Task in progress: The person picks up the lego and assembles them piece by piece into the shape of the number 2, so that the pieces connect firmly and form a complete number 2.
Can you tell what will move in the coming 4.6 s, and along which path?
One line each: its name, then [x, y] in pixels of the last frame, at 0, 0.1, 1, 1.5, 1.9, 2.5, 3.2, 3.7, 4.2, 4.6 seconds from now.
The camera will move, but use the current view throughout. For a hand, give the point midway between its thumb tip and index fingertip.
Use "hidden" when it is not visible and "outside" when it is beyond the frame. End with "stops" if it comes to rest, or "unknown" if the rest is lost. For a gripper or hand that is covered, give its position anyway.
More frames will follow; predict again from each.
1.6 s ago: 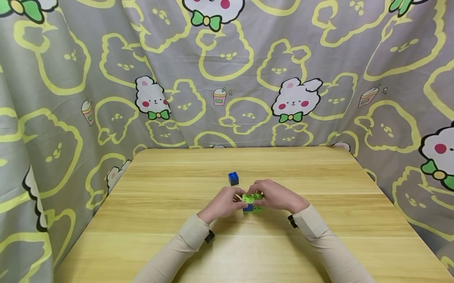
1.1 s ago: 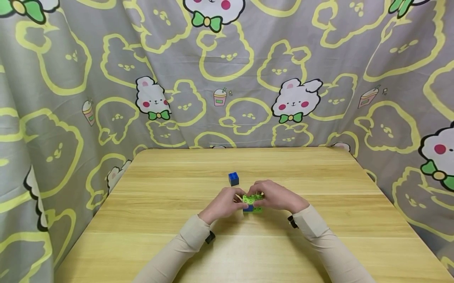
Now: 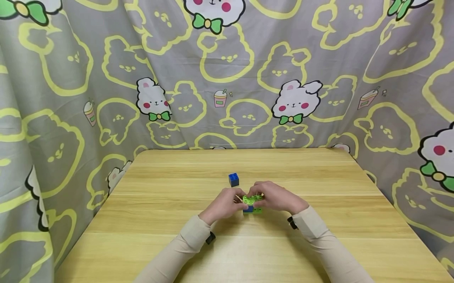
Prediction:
right hand: [251, 205] [251, 204] [251, 205] [251, 204] [250, 193] [249, 172] [239, 171] [236, 175] [235, 179] [236, 180]

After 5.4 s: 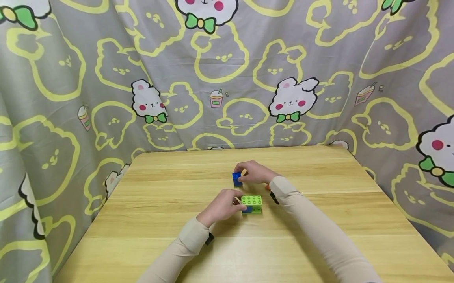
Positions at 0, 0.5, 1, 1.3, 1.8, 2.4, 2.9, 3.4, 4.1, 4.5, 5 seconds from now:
blue square lego brick: [237, 179] [241, 179] [245, 180] [249, 181] [251, 182] [253, 186] [254, 187] [256, 192] stops
right hand: [236, 178] [240, 178] [245, 179] [247, 180] [251, 182] [253, 184] [254, 186] [256, 192] [257, 196] stops

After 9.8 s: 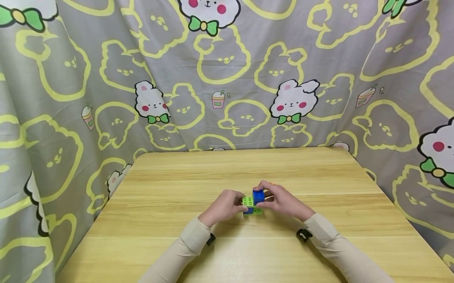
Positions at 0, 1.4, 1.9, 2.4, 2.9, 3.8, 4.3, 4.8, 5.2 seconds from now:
right hand: [256, 201] [254, 197] [254, 197] [263, 184] [276, 174] [279, 186] [277, 190] stops

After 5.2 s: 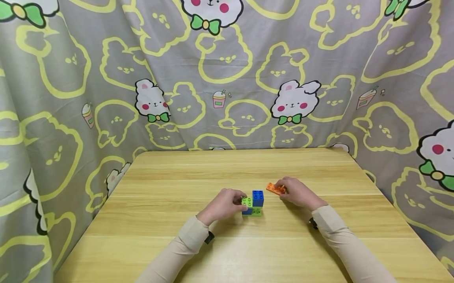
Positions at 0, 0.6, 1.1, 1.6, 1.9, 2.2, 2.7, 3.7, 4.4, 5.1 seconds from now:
orange lego plate: [276, 189] [274, 187] [272, 180] [268, 178] [263, 181] [260, 184] [256, 189] [254, 193] stops
left hand: [248, 205] [249, 205] [246, 191] [247, 184] [249, 185] [249, 187] [249, 190] [247, 194] stops
right hand: [278, 194] [279, 190] [277, 184] [273, 182] [269, 185] [265, 188] [261, 192] [260, 196] [258, 194] [257, 192]

